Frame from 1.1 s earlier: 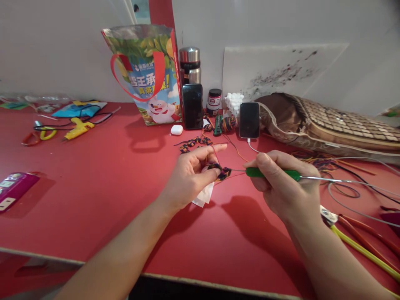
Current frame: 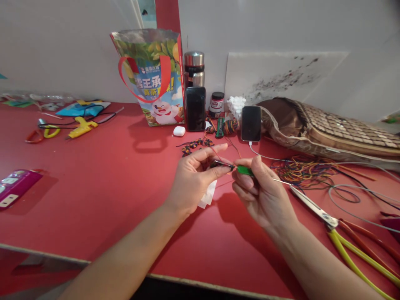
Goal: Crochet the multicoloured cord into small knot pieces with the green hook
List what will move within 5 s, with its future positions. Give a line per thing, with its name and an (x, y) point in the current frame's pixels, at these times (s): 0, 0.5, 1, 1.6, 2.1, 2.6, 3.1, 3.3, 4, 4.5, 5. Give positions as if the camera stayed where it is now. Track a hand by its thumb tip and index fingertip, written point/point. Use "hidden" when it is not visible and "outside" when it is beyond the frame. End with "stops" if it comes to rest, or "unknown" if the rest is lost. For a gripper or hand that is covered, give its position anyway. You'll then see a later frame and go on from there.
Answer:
green-handled crochet hook: (251, 172) (258, 170) (252, 173) (254, 184) (254, 170) (254, 178) (253, 180) (250, 186) (275, 180) (287, 179) (257, 175)
multicoloured cord crochet piece: (223, 166) (224, 164) (220, 164) (220, 176) (225, 166) (227, 172) (225, 173) (226, 173) (224, 172) (224, 181) (228, 176)
left hand: (239, 169)/(228, 146) (234, 164)/(228, 145) (232, 167)/(227, 148) (236, 175)/(228, 150) (235, 168)/(227, 147) (240, 169)/(225, 147) (242, 171)/(226, 143) (241, 170)/(227, 145) (236, 179)/(228, 140) (236, 185)/(239, 157) (244, 181)/(239, 151)
right hand: (253, 156)/(236, 164) (248, 162)/(240, 158) (244, 164)/(234, 166) (242, 175)/(232, 175) (247, 158)/(238, 160) (240, 168)/(234, 163) (238, 173)/(229, 166) (236, 176)/(230, 164) (261, 169)/(249, 166) (272, 168)/(259, 172) (252, 163)/(239, 165)

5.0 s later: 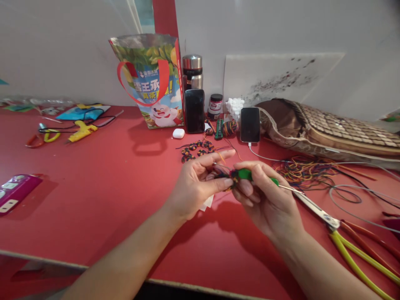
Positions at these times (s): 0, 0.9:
left hand: (244, 184)/(238, 153) (240, 174)/(230, 150)
right hand: (251, 166)/(238, 168) (249, 168)/(234, 161)

